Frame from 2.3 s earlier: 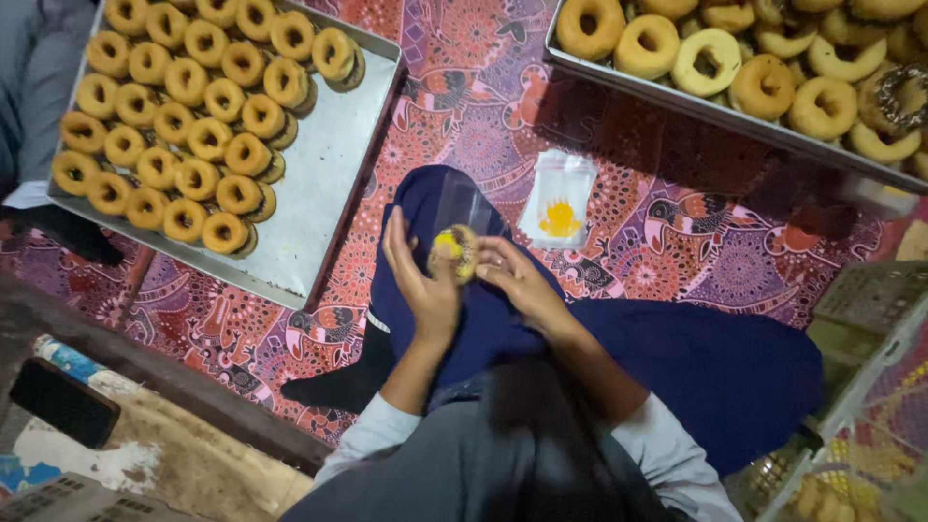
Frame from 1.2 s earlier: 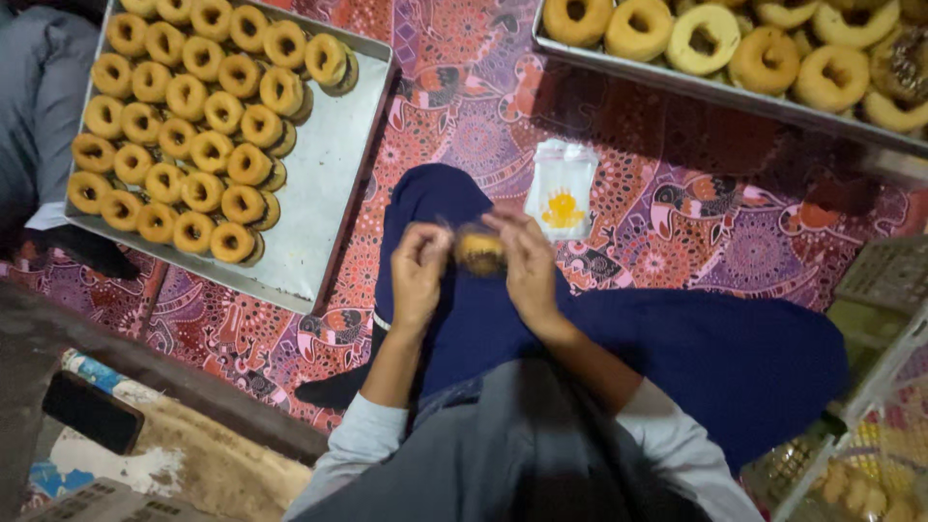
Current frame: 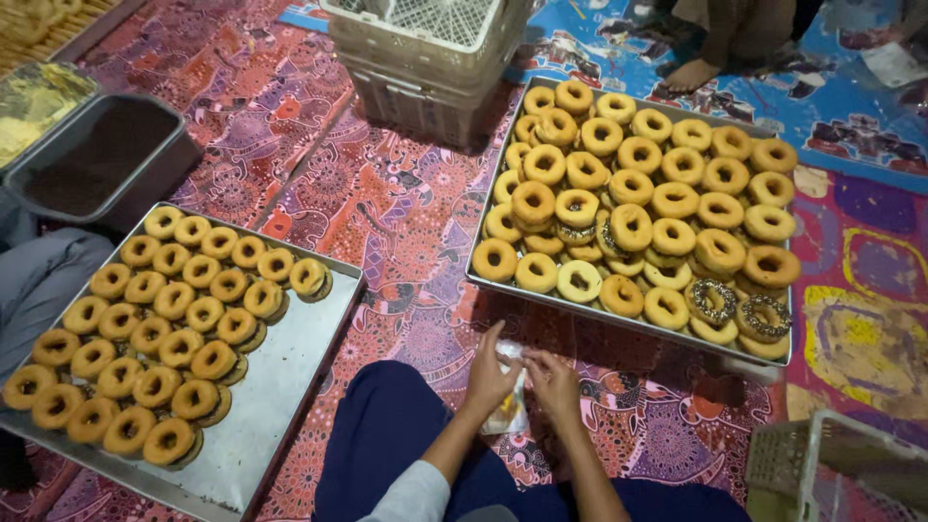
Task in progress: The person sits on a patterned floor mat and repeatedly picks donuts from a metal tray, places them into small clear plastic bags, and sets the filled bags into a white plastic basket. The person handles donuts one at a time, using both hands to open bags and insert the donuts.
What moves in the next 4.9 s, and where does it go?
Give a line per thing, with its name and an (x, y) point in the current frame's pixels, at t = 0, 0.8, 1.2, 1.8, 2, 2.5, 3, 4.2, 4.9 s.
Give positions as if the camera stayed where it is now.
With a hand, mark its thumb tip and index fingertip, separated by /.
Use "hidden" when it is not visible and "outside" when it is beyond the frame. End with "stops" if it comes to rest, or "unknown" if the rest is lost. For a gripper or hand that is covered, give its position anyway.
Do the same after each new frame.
chocolate sprinkle donut: (764, 316) (764, 316) (769, 326) (567, 352) (562, 349) (485, 397) (398, 451) (399, 406) (560, 391)
clear plastic bag with yellow logo: (510, 360) (525, 340) (540, 326) (545, 321) (556, 325) (493, 405) (409, 434) (403, 406) (561, 395)
left hand: (515, 360)/(500, 326) (516, 321)/(514, 313) (512, 298)/(530, 301) (504, 291)/(525, 285) (540, 308)/(572, 306) (494, 413)/(501, 403) (403, 408)/(410, 400) (372, 422)/(379, 428) (504, 369)/(503, 353)
right hand: (527, 361)/(527, 351) (561, 402)/(551, 384) (722, 327)/(789, 320) (559, 370)/(577, 341) (557, 363)/(583, 336) (514, 403)/(505, 384) (415, 427)/(412, 413) (434, 400)/(433, 402) (572, 387)/(584, 379)

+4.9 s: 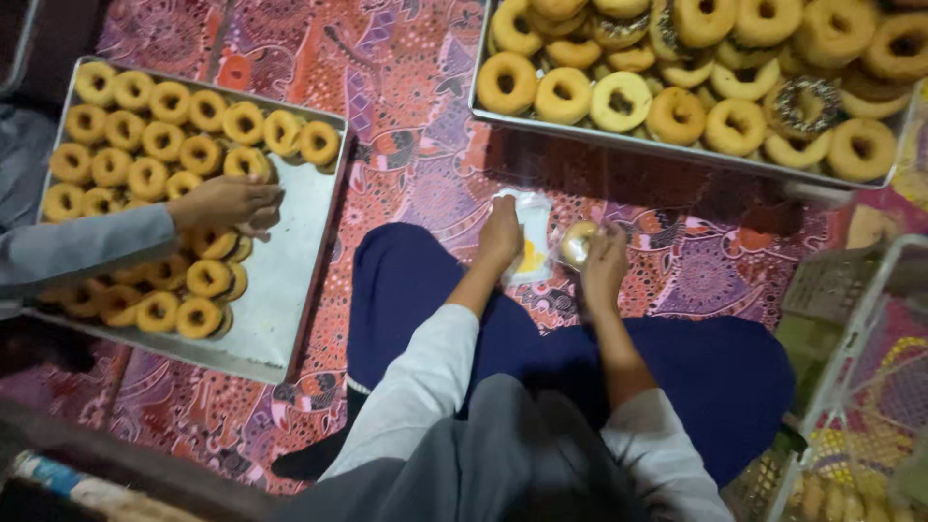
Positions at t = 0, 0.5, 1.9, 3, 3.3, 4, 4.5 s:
chocolate sprinkle donut: (580, 244) hidden hidden hidden hidden (580, 264) (580, 264)
chocolate sprinkle donut: (802, 106) (802, 106) (802, 106) (611, 192) (590, 185) (419, 341) (425, 331)
clear plastic bag with yellow logo: (579, 244) hidden hidden hidden hidden (580, 265) (580, 265)
clear plastic bag with yellow logo: (522, 235) (526, 220) (636, 177) (597, 172) (585, 180) (419, 320) (428, 316)
left hand: (514, 220)/(513, 202) (535, 225)/(522, 191) (630, 132)/(617, 127) (541, 132)/(575, 85) (601, 254)/(553, 176) (400, 299)/(406, 288) (408, 307)/(415, 296)
right hand: (592, 234)/(605, 224) (539, 216)/(538, 206) (686, 205)/(692, 189) (597, 223)/(644, 176) (579, 218)/(616, 165) (417, 328)/(414, 318) (485, 266)/(481, 240)

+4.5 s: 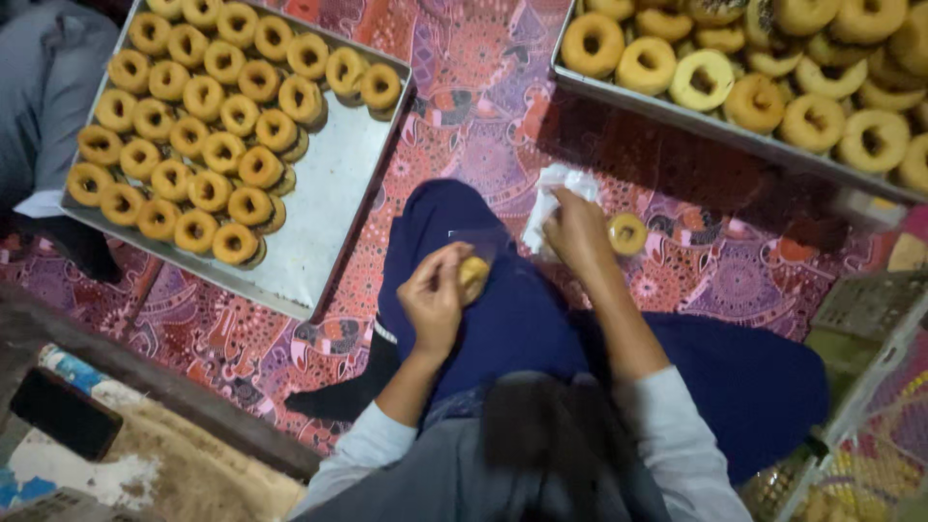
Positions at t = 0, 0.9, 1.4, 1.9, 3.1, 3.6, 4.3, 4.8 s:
chocolate sprinkle donut: (470, 277) (470, 261) (624, 228) (617, 236) hidden hidden hidden hidden
golden-brown sprinkle donut: (754, 103) (754, 103) (754, 103) (754, 103) (754, 103) (754, 103) (754, 103) (751, 67)
clear plastic bag with yellow logo: (473, 264) (468, 258) (620, 229) (614, 236) hidden hidden hidden hidden
clear plastic bag with yellow logo: hidden hidden hidden hidden (661, 217) (609, 214) (594, 128) (574, 113)
left hand: (454, 252)/(461, 242) (438, 256)/(440, 270) (600, 215)/(586, 195) (606, 235)/(608, 222) (636, 217)/(657, 201) (595, 194)/(593, 191) (549, 150)/(517, 109) (554, 74)/(563, 56)
right hand: (534, 222)/(532, 196) (497, 256)/(499, 260) (638, 224)/(638, 218) (639, 225)/(621, 218) (678, 213)/(698, 180) (631, 196)/(634, 173) (599, 180)/(598, 158) (723, 75)/(781, 36)

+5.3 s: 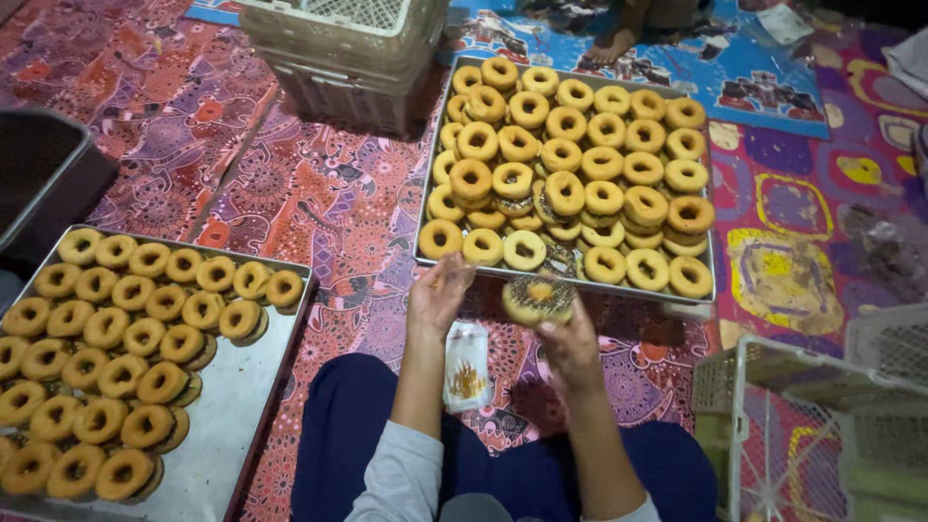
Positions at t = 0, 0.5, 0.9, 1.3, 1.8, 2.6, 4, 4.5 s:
golden-brown sprinkle donut: (538, 299) (466, 306) (447, 322) (386, 407) (369, 439) (398, 451) (518, 372) hidden
clear plastic bag with yellow logo: (447, 283) (455, 297) (456, 325) (404, 398) (381, 434) (402, 448) (519, 375) hidden
clear plastic bag with yellow logo: hidden hidden hidden hidden hidden hidden (463, 373) (466, 335)
left hand: (439, 264)/(445, 257) (420, 286)/(445, 268) (491, 396)/(477, 351) (382, 401)/(387, 401) (367, 413)/(372, 406) (372, 431)/(384, 426) (457, 370)/(459, 361) (454, 336)/(445, 308)
right hand: (538, 320)/(547, 281) (465, 328)/(483, 284) (469, 350)/(470, 310) (412, 399)/(410, 390) (372, 420)/(358, 398) (418, 413)/(396, 409) (523, 366)/(531, 347) (478, 342)/(477, 325)

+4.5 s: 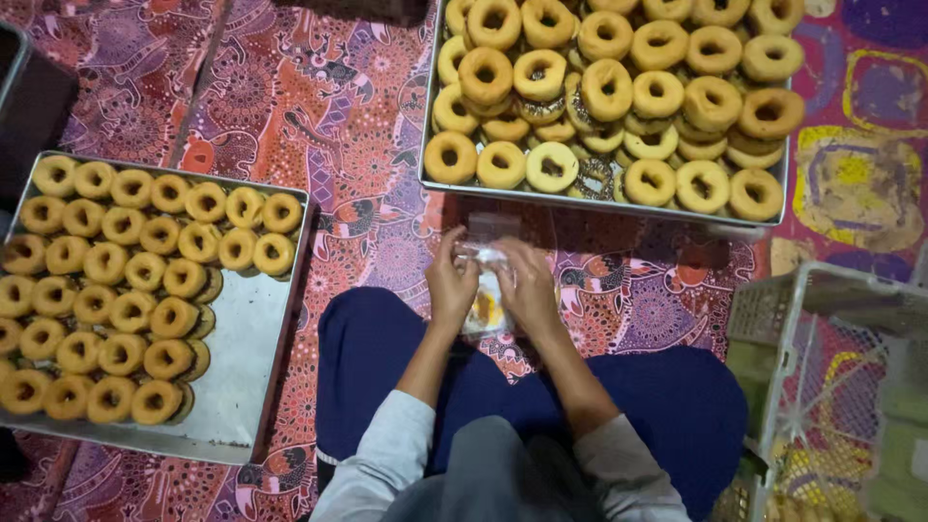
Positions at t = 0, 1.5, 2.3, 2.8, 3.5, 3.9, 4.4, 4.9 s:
golden sprinkle donut: (650, 183) (485, 283) (492, 311) (476, 321) (394, 394) (384, 387) (407, 395) (408, 350)
clear plastic bag with yellow logo: (486, 264) (456, 248) (472, 299) (476, 316) (398, 384) (388, 373) (407, 381) (410, 349)
left hand: (472, 264)/(463, 233) (410, 244)/(429, 212) (446, 316)/(454, 309) (492, 369)/(473, 323) (381, 358)/(390, 350) (358, 357)/(369, 345) (367, 364)/(389, 365) (386, 366)/(384, 379)
right hand: (499, 273)/(499, 254) (485, 313)/(509, 273) (485, 324)/(489, 289) (501, 330)/(494, 305) (393, 372)/(381, 355) (439, 333)/(436, 306) (424, 357)/(405, 355) (439, 352)/(439, 349)

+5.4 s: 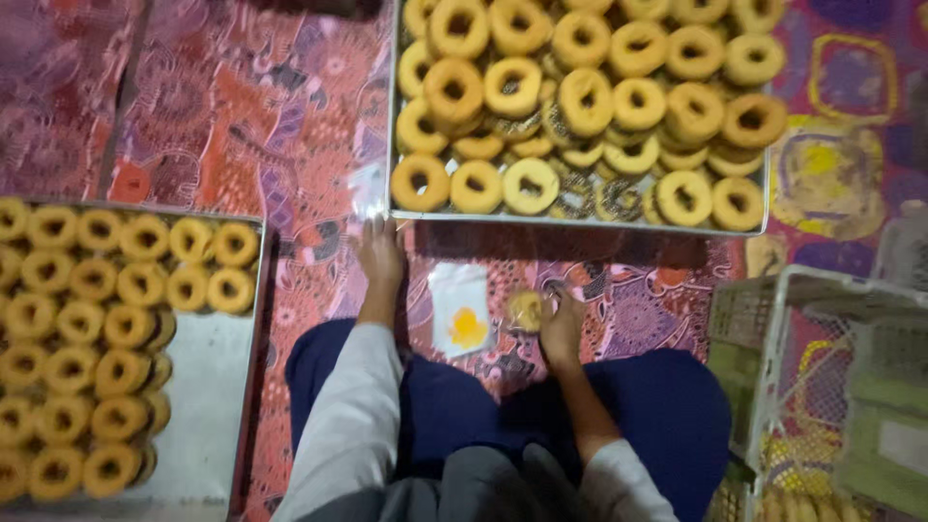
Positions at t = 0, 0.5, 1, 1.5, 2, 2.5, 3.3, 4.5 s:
golden sprinkle donut: (528, 309) hidden hidden hidden (535, 326) stops
pale yellow sprinkle donut: (529, 186) (529, 186) (529, 186) (529, 186) (535, 186) (504, 315) (424, 319) (403, 389)
clear plastic bag with yellow logo: (370, 196) (490, 316) (492, 343) (508, 314) (433, 263) (414, 255) (426, 337) (383, 414)
left hand: (401, 228)/(393, 215) (475, 330)/(449, 293) (485, 323)/(481, 315) (515, 334)/(513, 321) (393, 230)/(403, 233) (370, 234)/(410, 222) (479, 375)/(457, 321) (384, 395)/(378, 382)
right hand: (546, 299)/(561, 285) (494, 286)/(487, 282) (504, 327)/(502, 313) (525, 325)/(517, 287) (520, 203)/(548, 164) (505, 331)/(518, 265) (454, 327)/(454, 277) (410, 399)/(402, 355)

